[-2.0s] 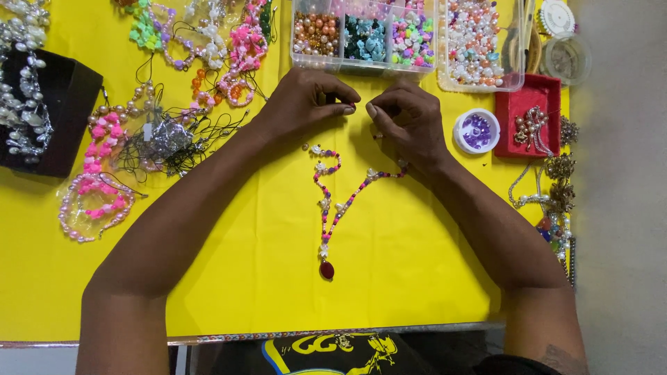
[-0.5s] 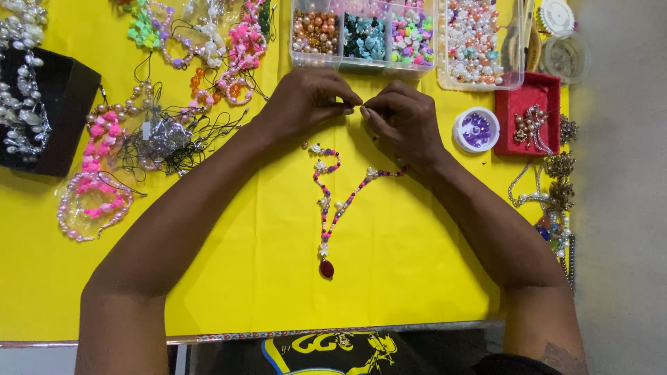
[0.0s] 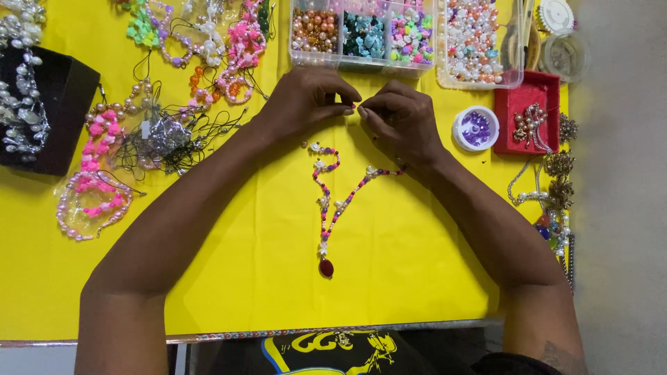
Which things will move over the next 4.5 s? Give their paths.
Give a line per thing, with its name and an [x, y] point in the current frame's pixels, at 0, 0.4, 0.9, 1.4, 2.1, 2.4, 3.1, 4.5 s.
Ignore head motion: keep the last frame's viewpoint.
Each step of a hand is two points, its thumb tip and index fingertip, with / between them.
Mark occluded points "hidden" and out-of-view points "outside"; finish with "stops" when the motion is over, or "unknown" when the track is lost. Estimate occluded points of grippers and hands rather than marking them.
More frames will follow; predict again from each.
right hand: [360, 107]/[362, 107] [358, 108]/[361, 107] [367, 107]/[368, 110] [369, 111]/[373, 118] [366, 112]/[368, 117] [365, 110]/[368, 116] [365, 111]/[368, 116] [358, 114]/[357, 108]

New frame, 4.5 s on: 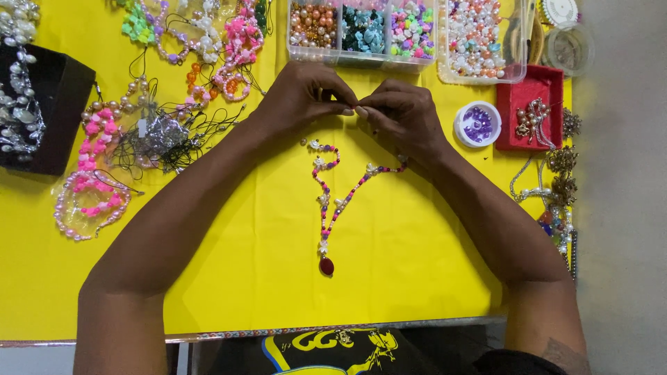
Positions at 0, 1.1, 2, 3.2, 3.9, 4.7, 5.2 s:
small dark purple bead: hidden hidden hidden hidden hidden [364, 82] [359, 99]
left hand: [353, 112]/[357, 102] [344, 66]/[339, 60] [352, 74]/[347, 69] [358, 97]/[359, 93] [355, 96]/[357, 87] [351, 88]/[354, 84] [352, 90]/[359, 86]
right hand: [358, 110]/[357, 104] [372, 102]/[371, 111] [352, 103]/[356, 89] [400, 61]/[400, 57] outside [375, 85]/[366, 76] [378, 75]/[368, 64]

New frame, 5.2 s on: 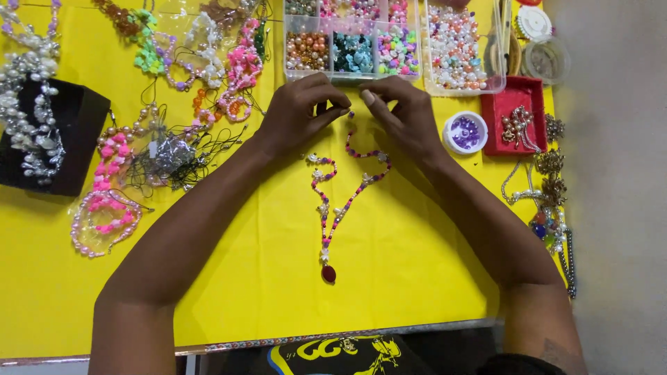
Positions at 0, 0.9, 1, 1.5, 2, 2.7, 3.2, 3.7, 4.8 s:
left hand: [344, 107]/[350, 102] [349, 117]/[354, 102] [347, 121]/[351, 108] [348, 112]/[353, 104] [348, 113]/[352, 105] [350, 114]/[351, 106] [349, 115]/[351, 106] [350, 113]/[351, 105] [348, 120]/[356, 113]
right hand: [367, 92]/[358, 83] [373, 116]/[371, 118] [374, 118]/[370, 119] [373, 118]/[369, 119] [371, 120]/[367, 121] [371, 119]/[367, 120] [370, 120]/[367, 120] [371, 122]/[367, 122] [364, 126]/[360, 128]

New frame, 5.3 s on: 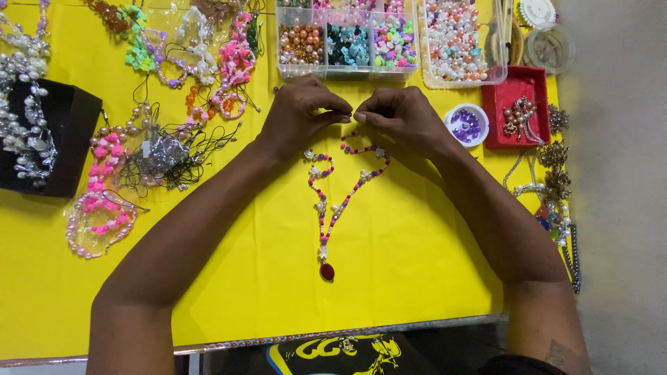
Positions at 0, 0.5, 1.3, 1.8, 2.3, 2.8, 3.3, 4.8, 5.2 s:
left hand: [346, 113]/[352, 108] [346, 110]/[353, 104] [348, 104]/[345, 93] [347, 107]/[348, 103] [348, 113]/[349, 102] [348, 111]/[349, 101] [349, 111]/[347, 105] [339, 103]/[346, 99] [339, 101]/[344, 96]
right hand: [357, 119]/[354, 120] [356, 115]/[353, 114] [353, 130]/[354, 128] [372, 136]/[369, 135] [385, 23]/[380, 19] outside outside [356, 97]/[348, 87] [342, 106]/[344, 103]

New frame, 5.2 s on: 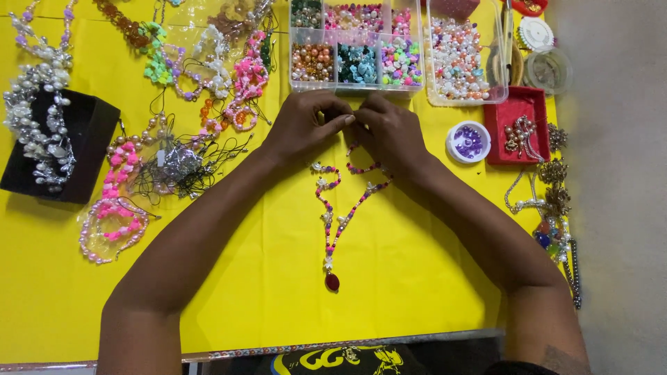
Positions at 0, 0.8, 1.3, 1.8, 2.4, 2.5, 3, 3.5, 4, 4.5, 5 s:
small dark bead: [353, 115] [349, 128] [349, 128] [347, 130] [350, 127] [350, 127] [352, 128] [354, 130] [356, 129] hidden hidden
left hand: [350, 117]/[354, 113] [353, 120]/[356, 116] [343, 128]/[354, 118] [347, 129]/[353, 125] [347, 128]/[351, 121] [347, 128]/[352, 120] [348, 130]/[352, 123] [352, 129]/[358, 125] [354, 127]/[357, 124] [355, 121]/[350, 117] [356, 128]/[357, 114]
right hand: [351, 121]/[353, 118] [362, 128]/[357, 120] [374, 131]/[369, 130] [364, 140]/[362, 138] [366, 137]/[363, 136] [365, 137]/[361, 136] [364, 138]/[361, 136] [359, 135]/[354, 132] [361, 135]/[356, 134] [379, 145]/[379, 140] [390, 135]/[393, 132]

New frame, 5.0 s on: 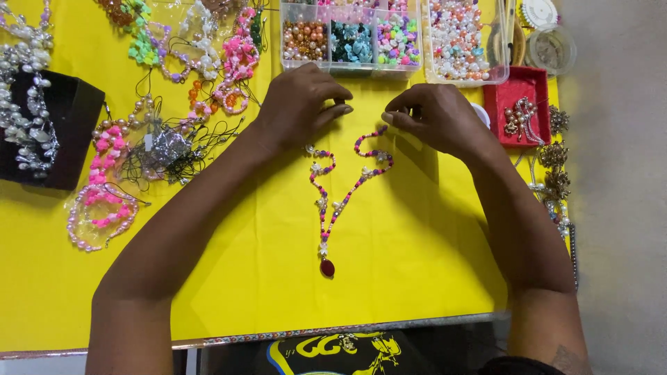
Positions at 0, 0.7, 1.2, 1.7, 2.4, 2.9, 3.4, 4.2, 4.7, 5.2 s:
left hand: [351, 111]/[351, 96] outside/[239, 26] [272, 93]/[280, 72] [303, 120]/[308, 92] [310, 124]/[304, 110] [303, 117]/[302, 111] [306, 117]/[305, 106] [306, 118]/[306, 114] [326, 110]/[326, 106] [345, 114]/[346, 96]
right hand: [385, 118]/[388, 115] [290, 74]/[291, 83] [305, 89]/[315, 114] [334, 112]/[329, 116] [339, 120]/[337, 113] [365, 88]/[361, 84] outside [349, 103]/[344, 96] [344, 103]/[335, 91] [349, 115]/[349, 116]

